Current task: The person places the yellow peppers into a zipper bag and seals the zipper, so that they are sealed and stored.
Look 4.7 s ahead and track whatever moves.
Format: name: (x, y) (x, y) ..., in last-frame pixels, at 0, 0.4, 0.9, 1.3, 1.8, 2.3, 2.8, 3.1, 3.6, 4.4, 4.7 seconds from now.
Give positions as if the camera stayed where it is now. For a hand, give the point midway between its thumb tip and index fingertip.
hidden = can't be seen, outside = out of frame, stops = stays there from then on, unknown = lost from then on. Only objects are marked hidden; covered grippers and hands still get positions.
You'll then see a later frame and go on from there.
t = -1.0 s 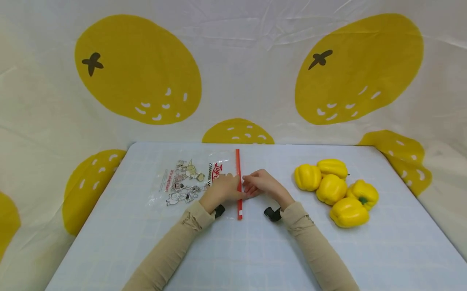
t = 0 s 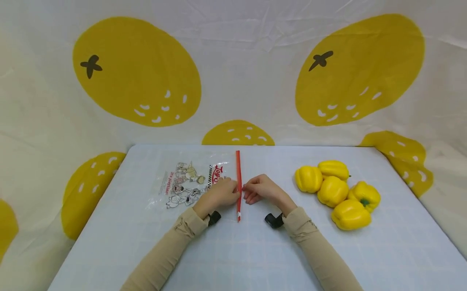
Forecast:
clear printed zipper bag: (197, 183) (197, 181) (197, 181) (197, 181) (198, 178) (200, 177) (204, 173) stops
right hand: (243, 190) (240, 192) (240, 194) (241, 194) (241, 192) (241, 193) (241, 192) (242, 191) (246, 181) (308, 155) (311, 164)

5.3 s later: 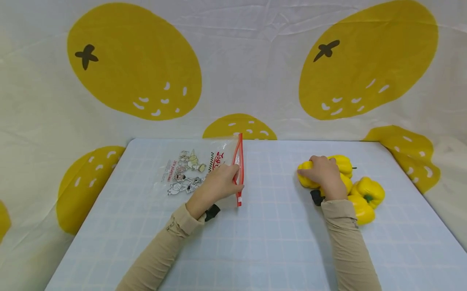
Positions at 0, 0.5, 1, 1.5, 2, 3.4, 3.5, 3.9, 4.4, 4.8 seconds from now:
yellow bell pepper: (309, 175) (307, 174) (302, 167) (291, 152) (262, 147) (234, 157) (234, 157) (231, 156) (227, 156) (226, 155)
right hand: (307, 168) (305, 167) (300, 159) (296, 143) (266, 145) (246, 157) (245, 158) (243, 159) stops

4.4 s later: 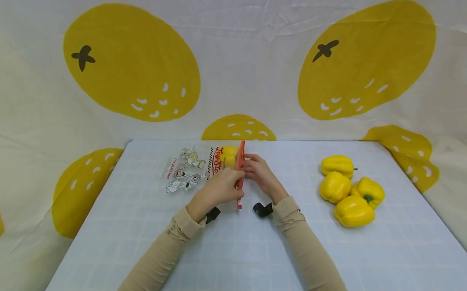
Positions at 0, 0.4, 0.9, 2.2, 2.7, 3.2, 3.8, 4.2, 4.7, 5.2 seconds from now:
yellow bell pepper: (227, 157) (226, 157) (216, 156) stops
yellow bell pepper: (335, 187) (335, 187) (335, 187) (333, 189) (325, 182) (309, 160) (270, 154) (252, 163) (245, 163) (236, 160)
right hand: (243, 159) (241, 161) (273, 149) (336, 185) (328, 183) (310, 159) (273, 152) (253, 159) (252, 160) (247, 160)

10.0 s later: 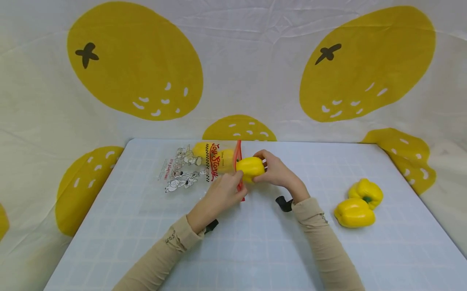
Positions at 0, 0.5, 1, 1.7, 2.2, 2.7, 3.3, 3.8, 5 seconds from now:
slender yellow bell pepper: (250, 169) (239, 170) (233, 168) (224, 169) (217, 169) stops
yellow bell pepper: (355, 213) (355, 213) (355, 213) (355, 213) (355, 213) (355, 213) (355, 213) (350, 208) (258, 161)
right hand: (253, 168) (241, 171) (243, 171) (239, 177) (244, 176) (305, 171) (356, 214) (349, 208) (256, 161)

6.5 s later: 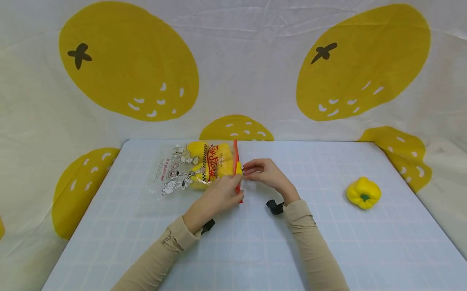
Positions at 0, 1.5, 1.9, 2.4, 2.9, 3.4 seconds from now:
yellow bell pepper: (230, 171) (217, 173) stops
yellow pepper with green stem: (363, 193) (363, 193) (363, 193) (363, 193) (362, 194) (355, 177)
right hand: (243, 172) (236, 177) (269, 168) (366, 174) (364, 196) (360, 176)

